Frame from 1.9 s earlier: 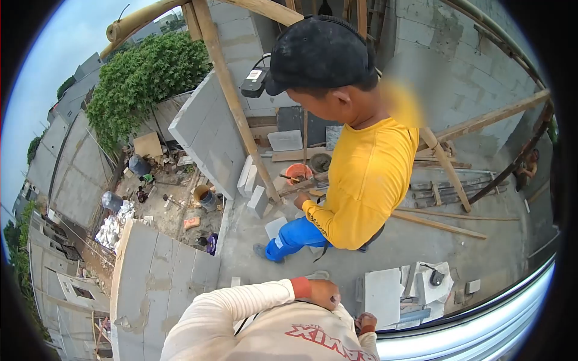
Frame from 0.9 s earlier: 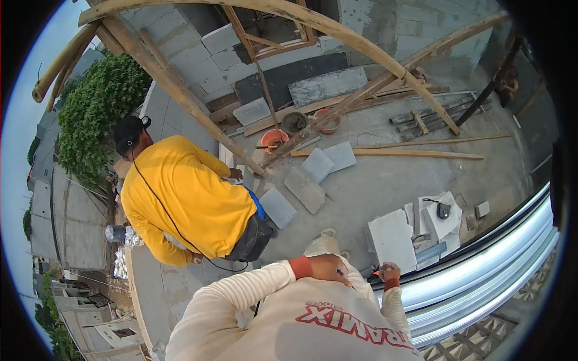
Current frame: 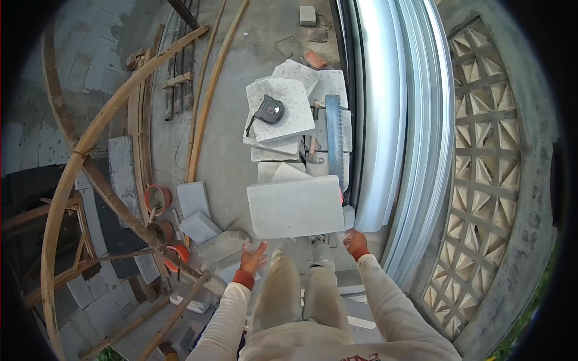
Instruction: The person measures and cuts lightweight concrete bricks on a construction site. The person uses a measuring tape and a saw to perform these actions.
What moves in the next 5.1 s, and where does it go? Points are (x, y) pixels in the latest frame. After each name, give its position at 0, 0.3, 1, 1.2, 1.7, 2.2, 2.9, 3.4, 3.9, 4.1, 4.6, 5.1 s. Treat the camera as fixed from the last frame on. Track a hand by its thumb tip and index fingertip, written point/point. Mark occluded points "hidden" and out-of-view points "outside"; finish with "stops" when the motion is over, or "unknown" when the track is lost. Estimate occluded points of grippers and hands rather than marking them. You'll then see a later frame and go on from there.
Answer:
large rectangular light grey concrete block: (295, 208) (297, 205) (302, 199) (305, 195) (304, 194) (303, 192) hidden hidden (302, 193) stops
hand saw with orange handle: (335, 150) (338, 147) (359, 154) (370, 162) (390, 162) (376, 179) (360, 210) (357, 208) (359, 225) (356, 223) (356, 224) (354, 245)
left hand: (265, 242)/(251, 238) (258, 222)/(263, 226) (258, 216)/(261, 219) (260, 216)/(266, 219) (264, 215)/(256, 209) (317, 189)/(314, 170) unknown
right hand: (346, 240)/(347, 233) (334, 209)/(336, 204) (356, 207)/(359, 204) (362, 209)/(364, 208) (369, 218)/(372, 213) (363, 244)/(363, 241) (351, 247)/(355, 243) (348, 246)/(353, 242) (345, 265)/(349, 263) (344, 266)/(347, 264) (344, 268)/(346, 266) (338, 284)/(341, 285)

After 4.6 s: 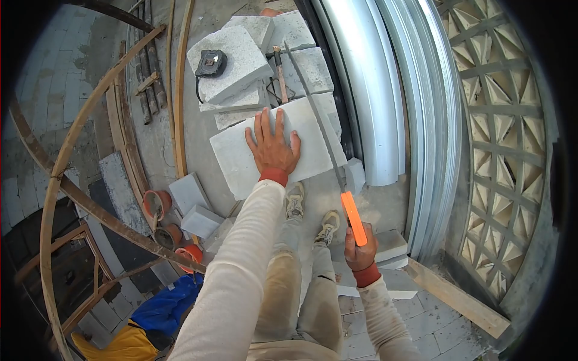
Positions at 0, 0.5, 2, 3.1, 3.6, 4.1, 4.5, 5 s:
hand saw with orange handle: (331, 153) (339, 187) (340, 192) (340, 204) (340, 202) (336, 180) (340, 195) (334, 174)
left hand: (292, 134)/(280, 111) (292, 134)/(279, 112) (300, 108)/(280, 105) (301, 107)/(283, 102) (301, 109)/(285, 104) (302, 108)/(286, 104) (302, 107)/(287, 103) (236, 134)/(208, 133)
right hand: (350, 234)/(353, 231) (348, 259)/(353, 259) (353, 264)/(355, 267) (351, 272)/(353, 275) (348, 267)/(349, 270) (345, 253)/(346, 254) (347, 263)/(349, 267) (340, 242)/(342, 244)

